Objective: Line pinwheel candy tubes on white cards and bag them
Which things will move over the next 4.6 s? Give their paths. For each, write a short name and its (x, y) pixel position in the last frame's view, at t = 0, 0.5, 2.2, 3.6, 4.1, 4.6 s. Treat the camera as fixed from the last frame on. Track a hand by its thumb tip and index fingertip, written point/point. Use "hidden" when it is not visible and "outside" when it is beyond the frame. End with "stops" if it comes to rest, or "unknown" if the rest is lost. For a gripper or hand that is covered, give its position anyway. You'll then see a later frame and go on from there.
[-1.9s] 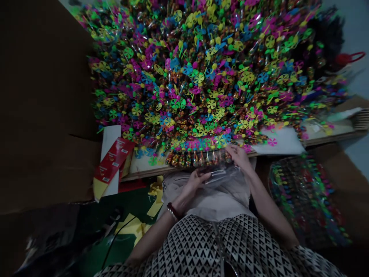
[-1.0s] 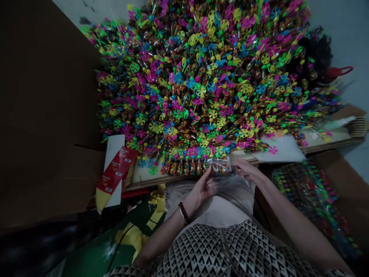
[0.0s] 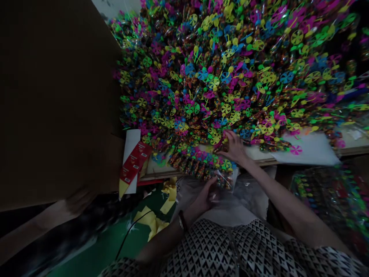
row of pinwheel candy tubes: (202, 165) (200, 162) (205, 175) (185, 156) (188, 162) (191, 168)
clear plastic bag: (231, 189) (231, 179) (243, 193) (208, 182) (211, 189) (213, 196)
white slotted card: hidden hidden hidden (187, 137) (195, 146) (205, 156)
left hand: (216, 178)/(217, 187) (216, 166)/(219, 171) (228, 180)/(237, 185) (201, 172)/(203, 171) unknown
right hand: (218, 153)/(224, 135) (213, 135)/(207, 123) (221, 165)/(217, 162) (192, 130)/(190, 123) (202, 131)/(198, 129) (200, 130)/(206, 134)

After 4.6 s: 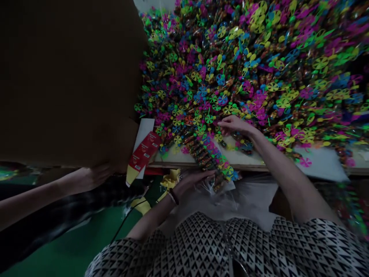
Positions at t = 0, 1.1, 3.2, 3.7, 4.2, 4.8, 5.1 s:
row of pinwheel candy tubes: (209, 156) (215, 159) stops
clear plastic bag: (222, 189) (219, 194) (220, 195) (221, 196) (222, 194) (216, 179) (217, 171)
left hand: (209, 177)/(213, 173) (207, 183)/(205, 187) unknown
right hand: (218, 124)/(222, 130) (229, 192)/(227, 171) (232, 198)/(232, 202) (233, 199)/(233, 201) (239, 193)/(236, 194) (228, 163)/(228, 168) (226, 148)/(225, 152)

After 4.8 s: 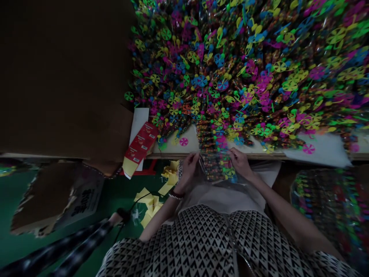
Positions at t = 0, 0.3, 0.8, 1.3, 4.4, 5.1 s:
row of pinwheel candy tubes: (214, 151) (216, 151) (219, 165) (226, 153) (251, 141) (252, 137)
clear plastic bag: (217, 169) (218, 161) (220, 170) (228, 163) (249, 143) (252, 138)
white slotted card: hidden hidden hidden (200, 120) (285, 71) (285, 71)
left hand: (198, 154)/(198, 160) (196, 140)/(197, 143) (196, 142)/(200, 147) (200, 134)/(206, 136) (314, 116)/(312, 104) (301, 115)/(295, 119)
right hand: (229, 153)/(229, 157) (226, 137)/(225, 141) (222, 139)/(219, 141) (231, 128)/(234, 135) unknown

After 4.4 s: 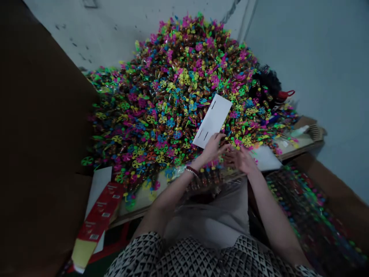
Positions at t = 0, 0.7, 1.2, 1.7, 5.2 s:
row of pinwheel candy tubes: (205, 175) (207, 170) (202, 172) (198, 169) (162, 180)
clear plastic bag: (205, 177) (207, 172) (203, 173) (200, 170) (161, 180)
left hand: (232, 149)/(231, 140) (230, 147)/(231, 148) (228, 144)/(228, 147) (220, 138)/(219, 140) (133, 197)/(141, 194)

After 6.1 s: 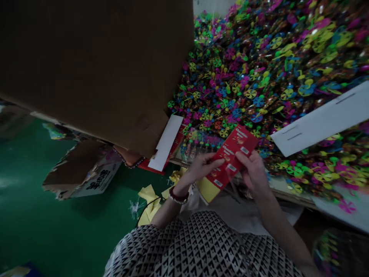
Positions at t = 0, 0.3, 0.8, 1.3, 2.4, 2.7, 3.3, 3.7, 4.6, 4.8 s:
red label sheet with yellow backing: (227, 163) (282, 164) (289, 179) (287, 164) (289, 175) (284, 174) (283, 178) (280, 179) (284, 176) (279, 170)
left hand: (223, 161)/(224, 163) (258, 182)/(255, 182) (284, 177)/(279, 178) (280, 183)/(288, 189) (284, 181)/(281, 189) (282, 182)/(278, 189) (277, 185)/(272, 192) (277, 186)/(276, 191) (278, 180)/(269, 187) (273, 180)/(270, 186)
right hand: (240, 153)/(240, 142) (296, 151)/(308, 140) (318, 208)/(315, 213) (306, 187)/(296, 178) (298, 183)/(286, 173) (291, 183)/(282, 174) (291, 181)/(283, 181) (289, 183)/(280, 182) (290, 181)/(278, 176) (287, 180)/(275, 175)

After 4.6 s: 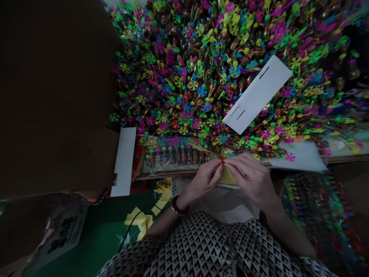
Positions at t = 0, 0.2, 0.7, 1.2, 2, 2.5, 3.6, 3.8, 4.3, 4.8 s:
red label sheet with yellow backing: (222, 163) (218, 159) (220, 165) (220, 165) (221, 158) (143, 144) (123, 151) stops
single red label: hidden hidden hidden hidden (235, 152) (231, 153) (196, 162) (189, 163) (181, 166) (180, 154)
left hand: (223, 166)/(220, 175) (222, 167)/(222, 174) (220, 170)/(220, 176) (221, 170)/(221, 176) (210, 165)/(211, 172) (127, 151)/(136, 153) (135, 156)/(129, 151) (175, 163)/(178, 163) (177, 165)/(175, 168) (177, 152)/(170, 142)
right hand: (229, 165)/(220, 164) (227, 165)/(218, 163) (225, 163)/(221, 166) (228, 163)/(224, 165) (246, 149)/(246, 151) (235, 172)/(233, 168) (203, 176)/(196, 174) (196, 179)/(188, 177) (189, 165)/(192, 159) (188, 152)/(190, 154)

